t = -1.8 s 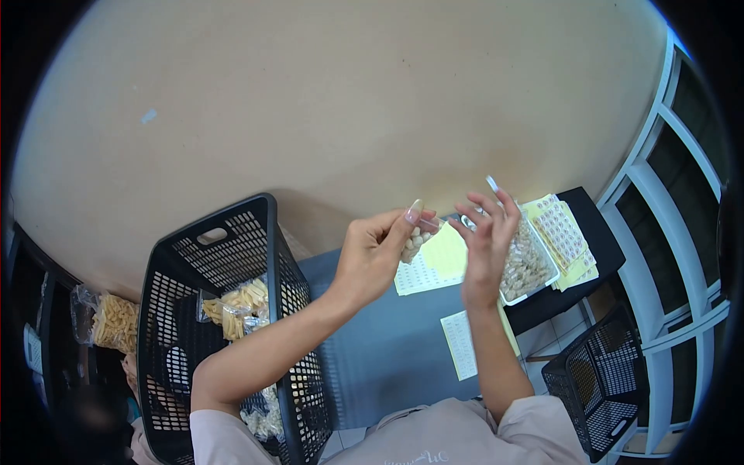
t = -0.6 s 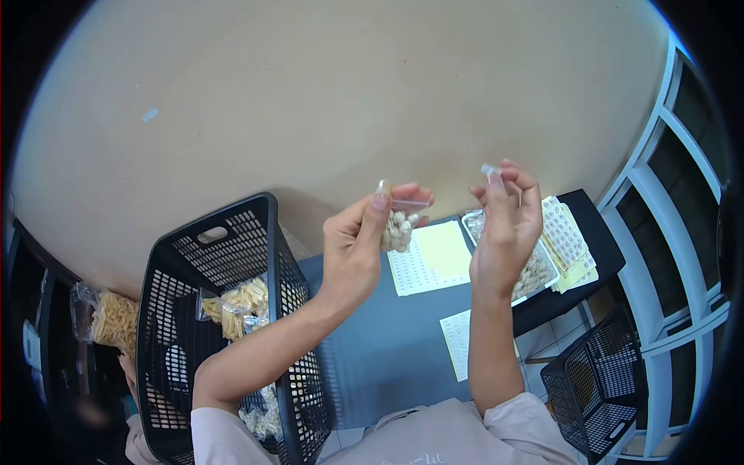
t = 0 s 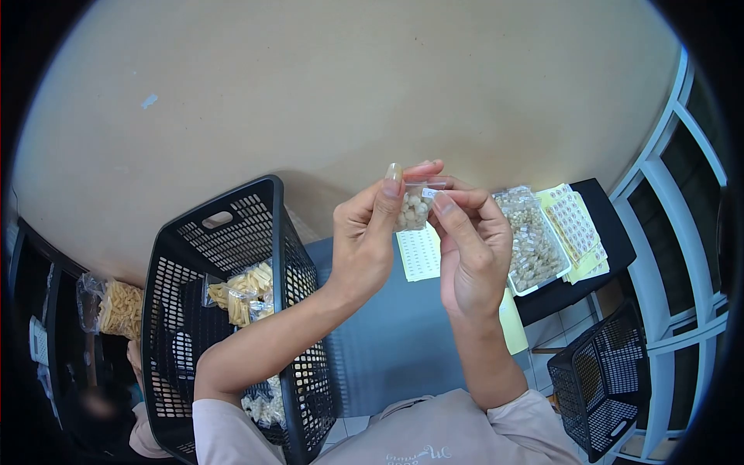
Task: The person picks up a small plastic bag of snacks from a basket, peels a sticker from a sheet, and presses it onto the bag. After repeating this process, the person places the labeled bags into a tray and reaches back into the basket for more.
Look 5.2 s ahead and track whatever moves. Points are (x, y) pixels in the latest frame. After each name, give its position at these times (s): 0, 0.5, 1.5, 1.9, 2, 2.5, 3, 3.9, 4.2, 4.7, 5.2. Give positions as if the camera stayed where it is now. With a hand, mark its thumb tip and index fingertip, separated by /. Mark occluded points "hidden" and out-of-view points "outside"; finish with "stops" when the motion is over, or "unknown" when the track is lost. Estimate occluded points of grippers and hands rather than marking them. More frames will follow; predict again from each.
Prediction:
small clear bag of white snacks: (416, 206) (420, 212) (442, 244) (543, 226) (539, 224) (507, 225) hidden hidden hidden hidden hidden
small clear bag of white snacks: hidden hidden hidden hidden hidden hidden hidden (270, 384) (208, 297) (318, 338) (369, 343)
left hand: (389, 175)/(433, 170) (398, 178)/(435, 173) (442, 231)/(442, 225) (438, 214)/(444, 188) (430, 207)/(436, 177) (264, 229)/(267, 199) (205, 334)/(203, 333) (267, 374)/(265, 372) (201, 279)/(197, 295) (329, 290)/(286, 303) (359, 316)/(340, 326)
right hand: (443, 202)/(444, 195) (439, 200)/(455, 191) (459, 238)/(460, 229) (545, 214)/(542, 213) (542, 217)/(538, 214) (511, 220)/(504, 219) (507, 223)/(509, 216) (540, 251)/(542, 249) (501, 246)/(500, 242) (330, 313)/(322, 294) (371, 307)/(369, 305)

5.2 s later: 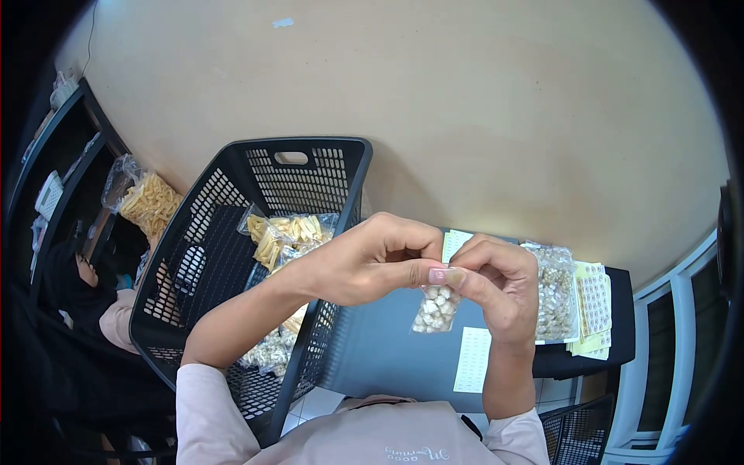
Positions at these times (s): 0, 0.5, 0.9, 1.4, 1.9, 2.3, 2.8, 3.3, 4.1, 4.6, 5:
small clear bag of white snacks: (437, 306) (456, 298) (482, 251) (459, 227) (471, 276) (473, 229) (508, 246) (486, 296) (480, 261) stops
yellow sheet of white stickers: (477, 360) (477, 360) (477, 360) (477, 360) (477, 360) (477, 360) (477, 360) (477, 360) (499, 358) (501, 357) (509, 352)
left hand: (444, 277)/(415, 283) (446, 267)/(431, 269) (456, 232)/(471, 232) (448, 218)/(461, 205) (466, 247)/(484, 235) (470, 206)/(476, 204) (496, 244)/(519, 235) (505, 264)/(511, 267) (479, 222)/(493, 229) stops
right hand: (452, 275)/(450, 274) (484, 262)/(475, 270) (491, 233)/(496, 240) (524, 210)/(503, 211) (545, 169)/(522, 170) (622, 225)/(560, 221) (578, 222)/(567, 186) (543, 314)/(545, 311) (515, 356)/(520, 353) stops

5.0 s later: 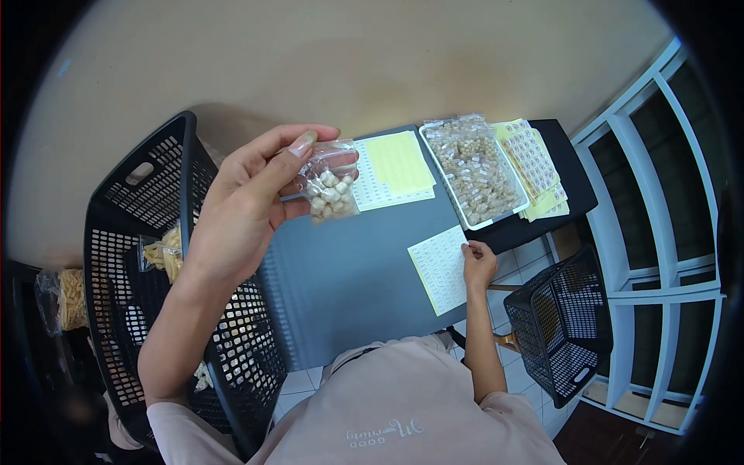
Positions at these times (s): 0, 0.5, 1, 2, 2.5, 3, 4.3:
small clear bag of white snacks: (331, 186) (322, 174) (316, 177) (314, 174) (307, 164) (318, 164) (360, 203)
small white sticker: hidden (455, 249) (421, 92) (370, 149) (317, 147) (325, 143) hidden
left hand: (302, 137)/(334, 133) (290, 131)/(324, 128) (295, 134)/(325, 118) (278, 128)/(306, 102) (272, 120)/(306, 92) (274, 121)/(318, 99) (339, 197)/(353, 180)
right hand: (465, 246)/(470, 243) (453, 250)/(456, 250) (356, 167)/(432, 105) (383, 157)/(388, 145) (334, 156)/(336, 140) (332, 143)/(365, 122) (380, 187)/(375, 176)

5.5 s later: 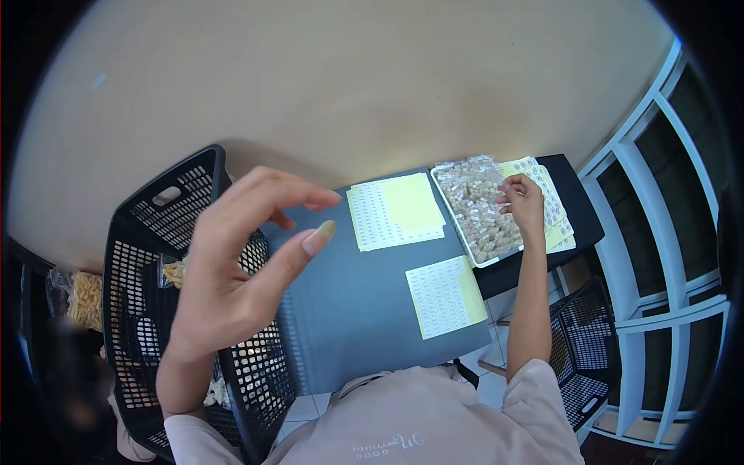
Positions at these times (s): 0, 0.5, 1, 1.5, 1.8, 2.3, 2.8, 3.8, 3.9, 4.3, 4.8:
small clear bag of white snacks: (503, 195) (481, 197) hidden hidden hidden hidden hidden hidden hidden hidden hidden
small clear bag of white snacks: hidden hidden hidden hidden hidden (196, 393) (143, 395) (280, 306) (280, 280) (273, 266) (267, 280)
left hand: (314, 234)/(326, 203) (175, 272)/(174, 254) (140, 415)/(132, 403) (131, 449)/(139, 438) (129, 459)/(138, 449) (133, 460)/(142, 456) (129, 435)/(130, 433) (262, 276)/(265, 281) (268, 257)/(270, 264) (255, 239)/(263, 238) (251, 234)/(255, 246)
right hand: (503, 185)/(502, 183) (482, 189)/(477, 184) (478, 188)/(484, 179) (179, 289)/(189, 279) (180, 392)/(176, 387) (197, 388)/(198, 384) (134, 390)/(135, 381) (308, 274)/(297, 255) (302, 267)/(298, 240) (278, 231)/(285, 214) (282, 254)/(281, 257)

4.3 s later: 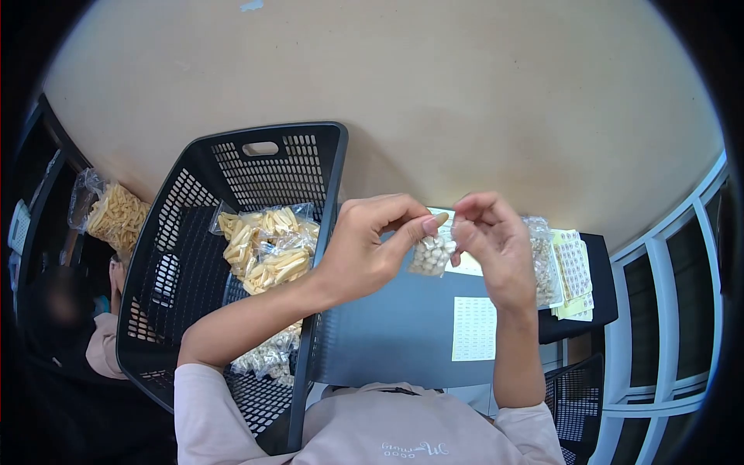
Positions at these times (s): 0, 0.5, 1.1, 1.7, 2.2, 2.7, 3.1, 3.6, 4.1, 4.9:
small clear bag of white snacks: (434, 250) (419, 260) (428, 252) (424, 256) (424, 257) (427, 247) (421, 230) (416, 244) (408, 242) (403, 219)
small white sticker: hidden hidden hidden hidden hidden (507, 316) (487, 288) (451, 160) (461, 154) (421, 212)
yellow sheet of white stickers: (478, 329) (478, 329) (478, 329) (482, 333) (482, 337) (479, 337) (461, 323) stops
left hand: (431, 224)/(429, 225) (426, 218)/(416, 229) (428, 213)/(419, 231) (429, 221)/(420, 238) (429, 223)/(421, 238) (423, 219)/(425, 229) (412, 200)/(424, 207) (415, 217)/(420, 220) (403, 207)/(414, 218) (394, 188)/(407, 190)
right hand: (455, 224)/(458, 214) (444, 243)/(436, 245) (518, 302)/(517, 308) (502, 322)/(509, 319) (504, 323)/(508, 318) (504, 319)/(506, 318) (481, 290)/(491, 287) (410, 217)/(463, 166) (403, 225)/(471, 163) (424, 219)/(429, 213)

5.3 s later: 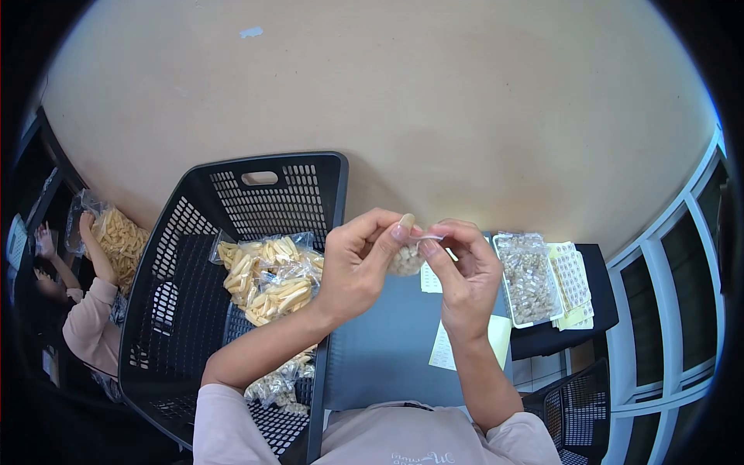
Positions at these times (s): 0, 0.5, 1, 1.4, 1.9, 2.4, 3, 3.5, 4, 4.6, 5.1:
small clear bag of white snacks: (409, 253) (440, 273) (447, 284) (431, 278) (426, 289) (428, 295) (436, 300) (545, 269) hidden hidden hidden
left hand: (405, 228)/(414, 234) (434, 263)/(442, 250) (438, 273)/(445, 266) (429, 254)/(428, 256) (430, 267)/(426, 268) (434, 264)/(428, 269) (440, 283)/(443, 272) (348, 192)/(351, 178) (240, 293)/(231, 291) (283, 380)/(293, 360) (293, 367)/(292, 351)
right hand: (430, 243)/(437, 232) (461, 260)/(461, 251) (469, 269)/(473, 251) (462, 276)/(466, 262) (438, 276)/(437, 271) (448, 304)/(446, 301) (450, 304)/(452, 302) (547, 263)/(545, 262) (535, 256)/(535, 253) (535, 267)/(546, 258) (525, 270)/(523, 273)

